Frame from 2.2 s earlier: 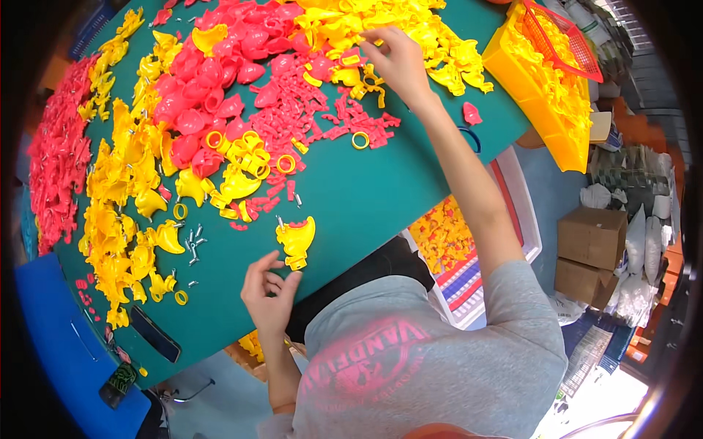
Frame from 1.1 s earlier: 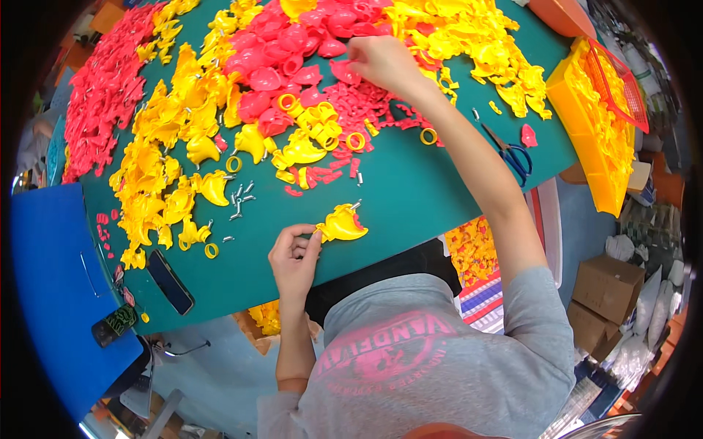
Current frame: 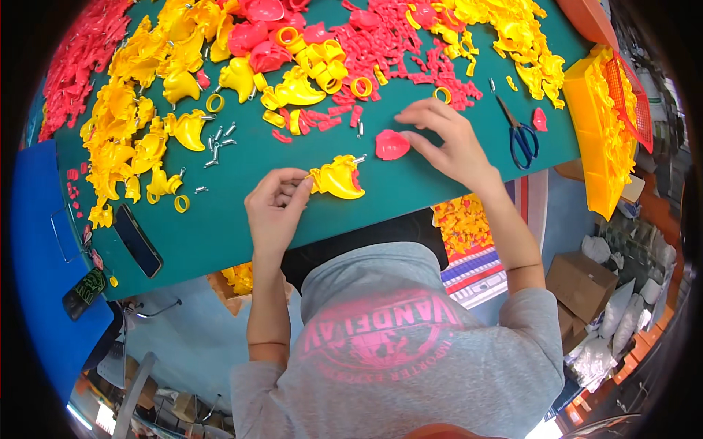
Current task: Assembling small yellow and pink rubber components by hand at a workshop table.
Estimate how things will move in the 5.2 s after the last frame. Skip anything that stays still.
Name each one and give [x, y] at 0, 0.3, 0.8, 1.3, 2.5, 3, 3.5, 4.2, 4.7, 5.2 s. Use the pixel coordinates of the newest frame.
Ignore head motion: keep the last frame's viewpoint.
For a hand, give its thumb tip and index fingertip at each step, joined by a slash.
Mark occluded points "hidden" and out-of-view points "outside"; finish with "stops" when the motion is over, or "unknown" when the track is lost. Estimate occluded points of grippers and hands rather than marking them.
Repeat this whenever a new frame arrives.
yellow toy body half with spring: [338, 178] [344, 189] [342, 190] [343, 191] [320, 173] [319, 187] [336, 182] [340, 193] [350, 200] [349, 203]
pink oval belly piece: [391, 145] [392, 148] [330, 172] [330, 173] [295, 167] [295, 187] [343, 181] [353, 188] [365, 196] [361, 201]
yellow toy body half: hidden hidden hidden hidden [433, 128] [403, 134] [388, 184] [374, 189] [385, 197] [383, 199]
left hand: [308, 182]/[304, 177] [310, 183]/[307, 179] [308, 179]/[305, 175] [309, 180]/[306, 178] [278, 187]/[291, 143] [289, 223]/[286, 160] [352, 224]/[318, 154] [359, 231]/[332, 160] [368, 235]/[345, 166] [371, 244]/[339, 174]
right hand: [409, 137]/[404, 124] [401, 144]/[399, 131] [343, 169]/[341, 161] [344, 173]/[342, 166] [445, 131]/[442, 122] [405, 164]/[398, 122] [385, 235]/[374, 151] [373, 219]/[365, 170] [385, 227]/[382, 182] [386, 229]/[368, 151]

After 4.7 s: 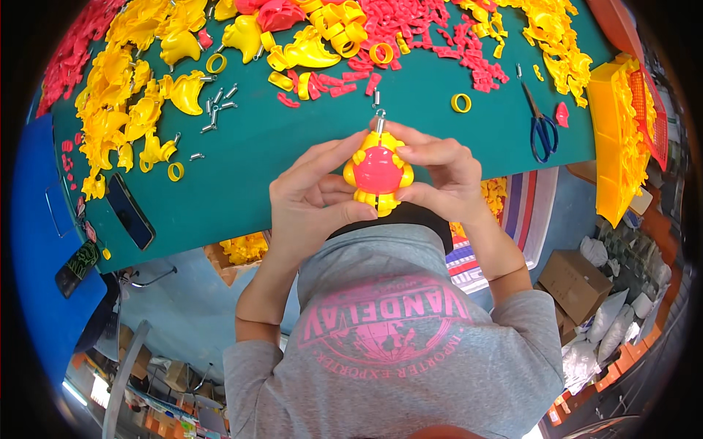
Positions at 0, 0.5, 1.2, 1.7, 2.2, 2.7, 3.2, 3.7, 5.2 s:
yellow toy body half with spring: [360, 173] [359, 178] [372, 183] [352, 177] [356, 169] [423, 121] [434, 125] [393, 145] [410, 149]
pink oval belly piece: [378, 171] [374, 176] hidden hidden [328, 166] [421, 100] [430, 106] [380, 132] [406, 133]
yellow toy body half: [400, 173] [399, 176] [381, 168] [348, 151] [360, 150] [409, 94] [419, 100] [396, 126] [400, 122]
yellow ring: [216, 63] [216, 63] [216, 63] [216, 63] [216, 63] [216, 63] [220, 65] [362, 148] [369, 154]
left hand: [377, 215]/[357, 136] [380, 225]/[351, 143] [375, 205]/[364, 176] [353, 191]/[344, 174] [353, 202]/[323, 141] [225, 65]/[213, 61] [234, 66]/[212, 43] [368, 160]/[360, 105] [382, 159]/[366, 101]
right hand: [397, 207]/[398, 157] [400, 211]/[386, 121] [377, 208]/[375, 160] [358, 196]/[357, 171] [364, 190]/[359, 127] [437, 129]/[422, 76] [445, 129]/[434, 84] [379, 169]/[389, 113] [401, 168]/[409, 112]

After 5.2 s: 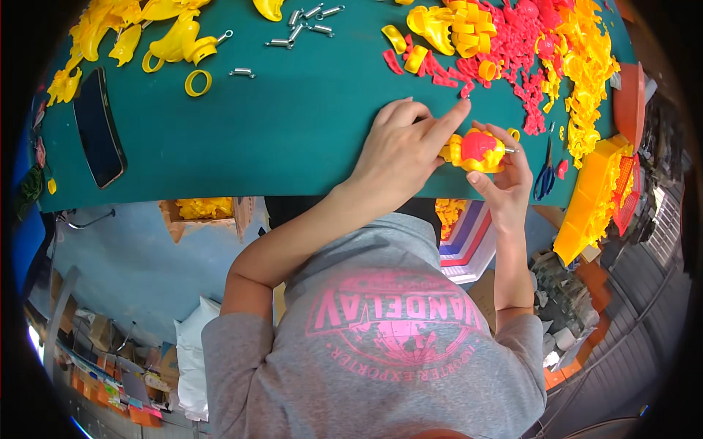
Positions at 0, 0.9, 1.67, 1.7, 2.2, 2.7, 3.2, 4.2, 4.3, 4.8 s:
yellow toy body half with spring: [475, 160] [465, 167] [465, 164] [463, 165] [462, 168] [466, 161] [456, 166] [450, 190] [445, 183] [438, 123]
pink oval belly piece: [477, 146] [464, 153] [463, 152] [461, 152] [457, 154] [465, 150] [453, 154] hidden hidden hidden
yellow toy body half: [475, 134] [469, 140] [468, 138] [466, 138] [464, 142] [465, 136] [456, 140] [459, 175] [455, 168] [426, 137]
yellow ring: [444, 151] [443, 152] [443, 150] [442, 150] hidden hidden hidden hidden hidden [460, 159]
left hand: [440, 158]/[467, 105] [432, 153]/[467, 99] [432, 154]/[467, 99] [432, 154]/[467, 97] [436, 162]/[452, 136] [430, 162]/[454, 123] [426, 163]/[461, 117] [431, 200]/[451, 160] [429, 192]/[446, 151] [378, 100]/[412, 74]
right hand: [463, 174]/[483, 128] [449, 182]/[476, 134] [453, 181]/[471, 135] [452, 181]/[471, 134] [451, 182]/[467, 138] [458, 178]/[472, 134] [450, 179]/[460, 138] [439, 207]/[469, 165] [436, 201]/[463, 157] [442, 179]/[493, 136]

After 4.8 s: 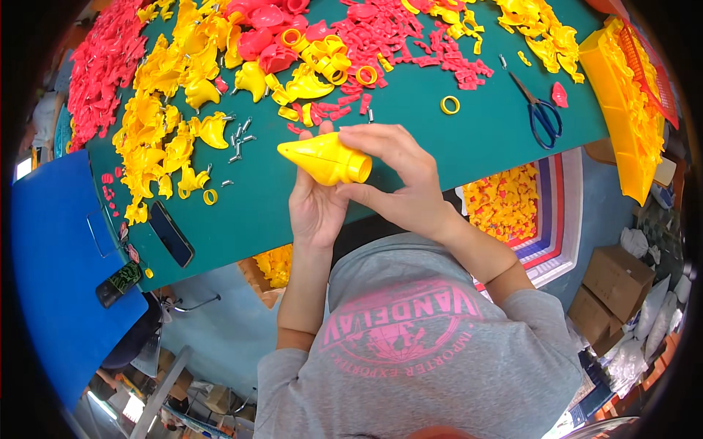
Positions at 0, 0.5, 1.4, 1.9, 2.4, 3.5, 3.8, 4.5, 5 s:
yellow toy body half with spring: hidden hidden hidden hidden [337, 172] [360, 175] stops
small pink ridged strip: hidden hidden hidden hidden [380, 104] [360, 151] [357, 152] [377, 183] [379, 180]
pink oval belly piece: hidden hidden hidden hidden hidden hidden hidden outside [359, 11]
left hand: [290, 163]/[304, 130] [319, 152]/[339, 124] [140, 140]/[134, 137] [121, 143]/[116, 142] [325, 155]/[332, 145] [347, 166]/[338, 155] [344, 167]/[337, 154] [327, 185]/[324, 174] [330, 183]/[327, 178]
right hand: [344, 193]/[343, 139] [353, 179]/[353, 136] [477, 199]/[478, 194] [427, 81]/[428, 76] [395, 106]/[394, 97] [377, 155]/[379, 152] [376, 158]/[378, 153] outside [375, 31]/[382, 21]

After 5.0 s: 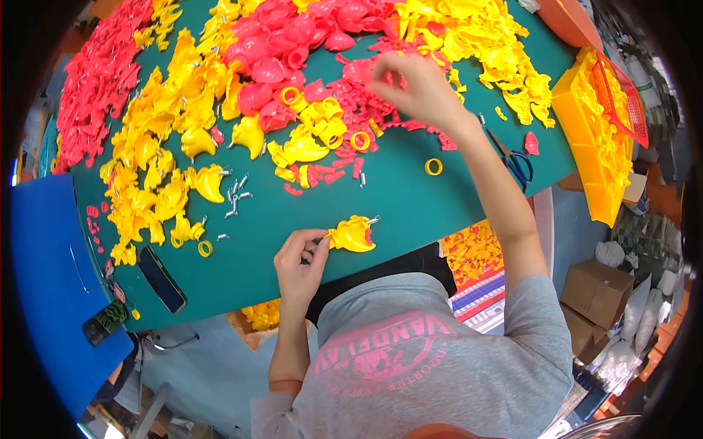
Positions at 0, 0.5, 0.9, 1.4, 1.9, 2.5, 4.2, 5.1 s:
yellow toy body half with spring: [351, 235] [353, 230] [355, 225] [352, 225] [353, 224] [352, 224] [356, 198] [320, 234]
small pink ridged strip: [369, 236] [370, 233] [371, 226] hidden hidden hidden [363, 182] [323, 212]
pink oval belly piece: [360, 72] [391, 163] [387, 178] [341, 213] [340, 212] [340, 212] [337, 193] [299, 236]
left hand: [324, 238]/[322, 233] [327, 236]/[324, 231] [326, 227]/[322, 223] [324, 219]/[320, 217] [323, 217]/[320, 217] [323, 220]/[317, 217] [327, 206]/[334, 178] [291, 265]/[292, 209]
right hand: [374, 94]/[381, 85] [395, 162]/[400, 144] [390, 177]/[391, 167] [353, 208]/[348, 203] [355, 206]/[350, 202] [354, 206]/[353, 204] [477, 106]/[474, 96] [402, 215]/[375, 202]

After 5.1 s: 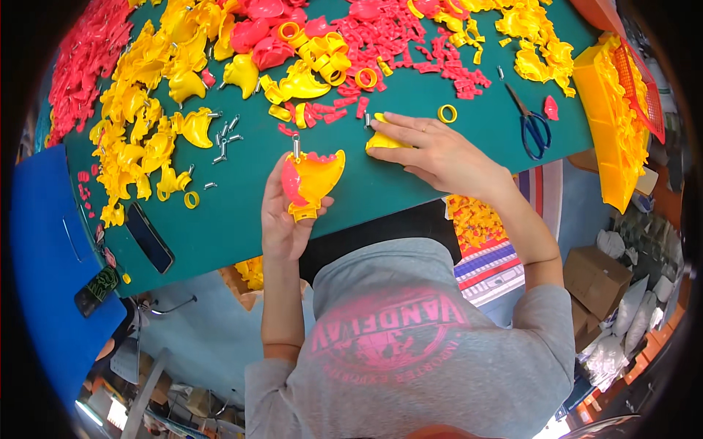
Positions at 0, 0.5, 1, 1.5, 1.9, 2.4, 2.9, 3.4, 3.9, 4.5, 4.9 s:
yellow toy body half with spring: [315, 182] [331, 175] [340, 182] [346, 192] [346, 185] [349, 187] [351, 184] [353, 189] [361, 189] [356, 170] [335, 179]
small pink ridged strip: [320, 157] [329, 153] hidden hidden hidden hidden hidden hidden [370, 181] [367, 164] hidden
pink oval belly piece: [292, 183] [315, 183] [356, 179] [361, 188] [361, 180] [360, 183] [367, 176] [358, 182] [347, 179] [334, 175] [327, 173]
yellow toy body half: [384, 136] [389, 163] [386, 181] [382, 189] [382, 180] [382, 180] [389, 177] [380, 175] [361, 173] [355, 155] [324, 156]
left hand: [280, 215]/[286, 155] [322, 220]/[296, 155] [366, 220]/[334, 154] [373, 229]/[338, 160] [368, 222]/[335, 152] [378, 229]/[340, 154] [373, 220]/[343, 153] [369, 217]/[339, 157] [360, 200]/[348, 179] [350, 182]/[340, 160] [340, 194]/[308, 151]
right hand: [408, 165]/[379, 148] [406, 198]/[371, 162] [383, 236]/[367, 152] [381, 239]/[364, 164] [382, 208]/[370, 161] [393, 215]/[353, 136] [398, 194]/[353, 131] [377, 213]/[363, 137] [364, 206]/[358, 165] [360, 184]/[356, 150] [343, 192]/[330, 154]

